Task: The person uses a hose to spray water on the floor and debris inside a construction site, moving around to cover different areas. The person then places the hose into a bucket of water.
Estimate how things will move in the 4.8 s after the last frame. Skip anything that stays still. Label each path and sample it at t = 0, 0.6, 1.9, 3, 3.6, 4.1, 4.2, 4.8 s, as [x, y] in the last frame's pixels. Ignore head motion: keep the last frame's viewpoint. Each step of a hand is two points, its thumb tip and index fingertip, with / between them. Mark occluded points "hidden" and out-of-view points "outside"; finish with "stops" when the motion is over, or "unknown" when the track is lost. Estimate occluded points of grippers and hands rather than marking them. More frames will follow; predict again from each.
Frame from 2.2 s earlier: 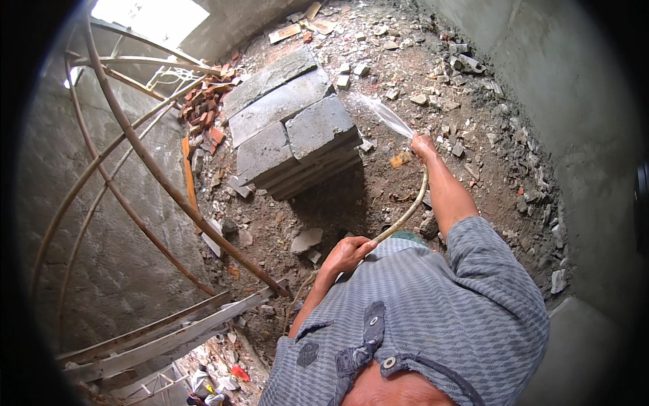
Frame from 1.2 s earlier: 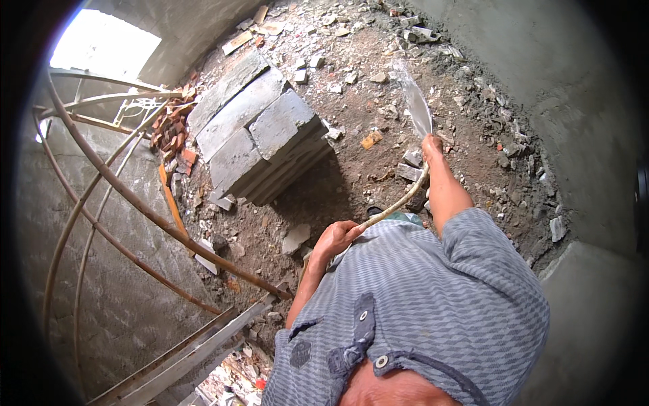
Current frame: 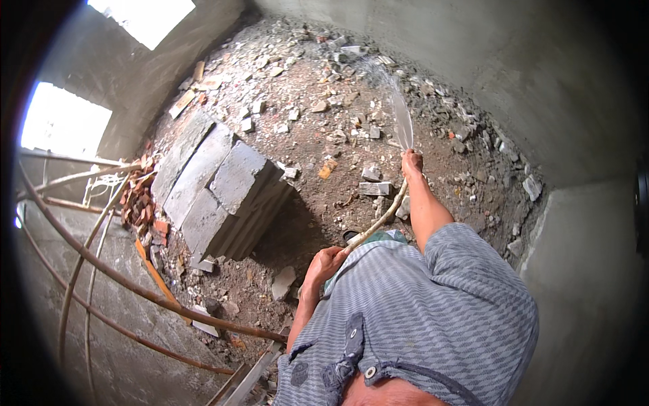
yellowish water hose: [386, 216] [413, 246] [349, 207] [340, 200] [350, 220] [370, 264] [376, 285] [404, 334]
left hand: [348, 251]/[345, 254] [367, 263]/[361, 263] [328, 251]/[330, 253] [329, 252]/[330, 252] [334, 266]/[333, 267] [347, 311]/[345, 308] [355, 328]/[352, 325] [389, 373]/[385, 369]
right hand: [410, 150]/[404, 159] [458, 199]/[448, 206] [339, 115]/[340, 121] [311, 121]/[313, 121] [320, 142]/[324, 148] [352, 172]/[350, 182] [365, 193]/[363, 204] [387, 259]/[387, 268]

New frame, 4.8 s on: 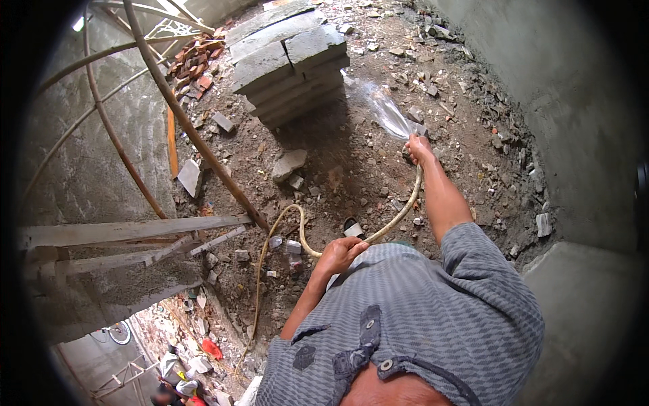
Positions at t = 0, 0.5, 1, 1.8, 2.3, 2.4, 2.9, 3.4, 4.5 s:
yellowish water hose: [400, 216] [443, 273] [443, 264] [445, 268] [446, 277] [446, 284] [434, 302] [446, 298] [420, 318]
left hand: [366, 247]/[362, 246] [413, 288]/[405, 284] [415, 291]/[406, 288] [413, 292]/[404, 288] [416, 293]/[408, 288] [415, 295]/[407, 289] [406, 303]/[399, 296] [415, 295]/[408, 288] [403, 312]/[398, 305]
right hand: [412, 136]/[408, 148] [478, 221]/[469, 229] [476, 191]/[468, 198] [482, 205]/[473, 210] [492, 232]/[482, 235] [492, 245]/[482, 248] [484, 275]/[475, 275] [500, 283]/[490, 280] [471, 314]/[461, 313]

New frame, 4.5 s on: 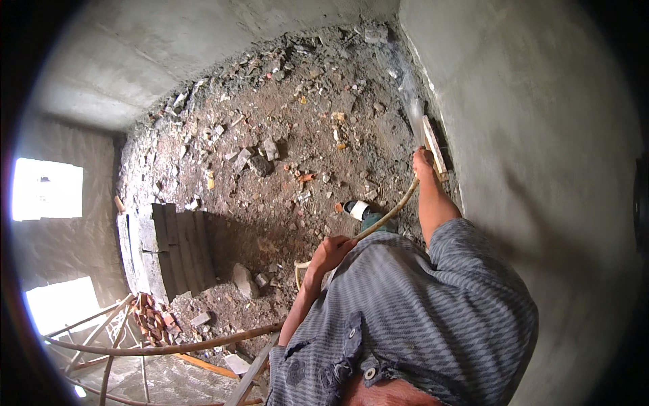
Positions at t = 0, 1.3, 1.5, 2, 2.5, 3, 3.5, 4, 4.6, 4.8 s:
yellowish water hose: [388, 216] [422, 278] [418, 281] [433, 275] [402, 314] [384, 333] [368, 337] [383, 322] [376, 314] [381, 305]
left hand: [354, 242]/[350, 243] [403, 323]/[393, 322] [408, 330]/[399, 330] [418, 322]/[409, 322] [404, 359]/[396, 360] [388, 374]/[381, 373] [373, 380]/[367, 378] [381, 370]/[375, 369] [380, 360]/[372, 358] [382, 355]/[374, 354]
right hand: [419, 146]/[413, 157] [406, 198]/[406, 209] [390, 198]/[392, 210] [424, 190]/[424, 203] [345, 250]/[351, 257] [316, 270]/[326, 279] [304, 268]/[312, 277] [332, 247]/[337, 258] [316, 231]/[322, 242] [329, 219]/[334, 232]

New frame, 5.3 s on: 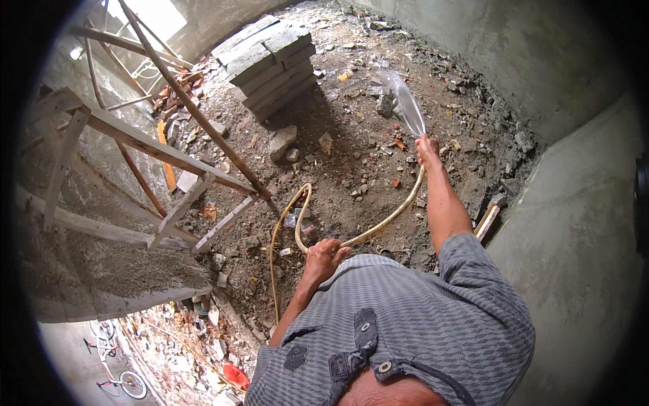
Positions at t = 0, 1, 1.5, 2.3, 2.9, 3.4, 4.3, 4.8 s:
yellowish water hose: [390, 218] [400, 228] [404, 216] [400, 226] [374, 266] [378, 273] [341, 287] [286, 258]
left hand: [348, 250]/[340, 246] [358, 255]/[350, 249] [360, 245]/[352, 240] [359, 256]/[351, 253] [325, 286]/[320, 281] [328, 293]/[323, 290] [311, 333]/[306, 329] [260, 308]/[260, 306]
right hand: [426, 134]/[418, 144] [440, 152]/[432, 162] [443, 136]/[435, 145] [417, 141]/[413, 153] [403, 196]/[398, 206] [409, 203]/[405, 213] [330, 195]/[329, 209] [270, 159]/[271, 170]

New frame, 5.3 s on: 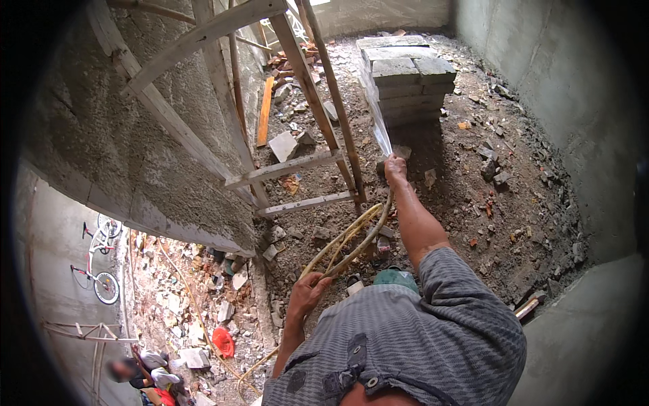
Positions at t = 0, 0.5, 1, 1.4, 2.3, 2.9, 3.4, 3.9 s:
yellowish water hose: [369, 238] [372, 222] [401, 223] [420, 210] [388, 208] [357, 204] [366, 205] [395, 197]
left hand: [330, 280]/[324, 277] [344, 268]/[336, 268] [377, 257]/[369, 257] [396, 246]/[387, 245] [372, 252]/[364, 253] [349, 256]/[342, 258] [353, 253]/[347, 254] [377, 237]/[370, 239]
right hand: [390, 156]/[390, 162] [387, 143]/[387, 146] [408, 138]/[403, 148] [424, 125]/[418, 137] [383, 119]/[378, 130] [353, 115]/[349, 126] [364, 118]/[361, 128] [397, 115]/[392, 124]

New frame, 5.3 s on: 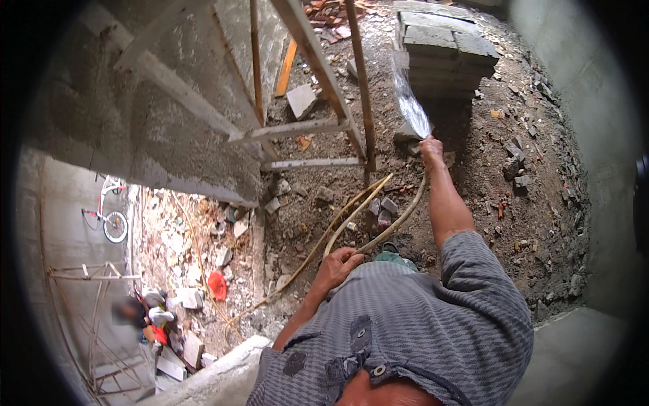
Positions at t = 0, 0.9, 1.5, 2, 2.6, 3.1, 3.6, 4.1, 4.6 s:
yellowish water hose: [396, 223] [289, 275] [291, 278] [287, 226] [287, 215] [293, 220] [273, 268] [224, 268] [201, 279]
left hand: [359, 260]/[354, 257] [249, 302]/[251, 299] [251, 304]/[254, 302] [246, 268]/[251, 265] [249, 257]/[254, 255] [260, 266]/[262, 260] [222, 293]/[225, 290] [181, 278]/[183, 280] [162, 279]/[161, 281]
right hand: [423, 137]/[417, 146] [325, 195]/[324, 203] [318, 197]/[318, 209] [303, 117]/[311, 128] [307, 109]/[317, 112] [315, 106]/[317, 117] [318, 189]/[313, 197] [273, 229]/[275, 231] [254, 252]/[253, 257]

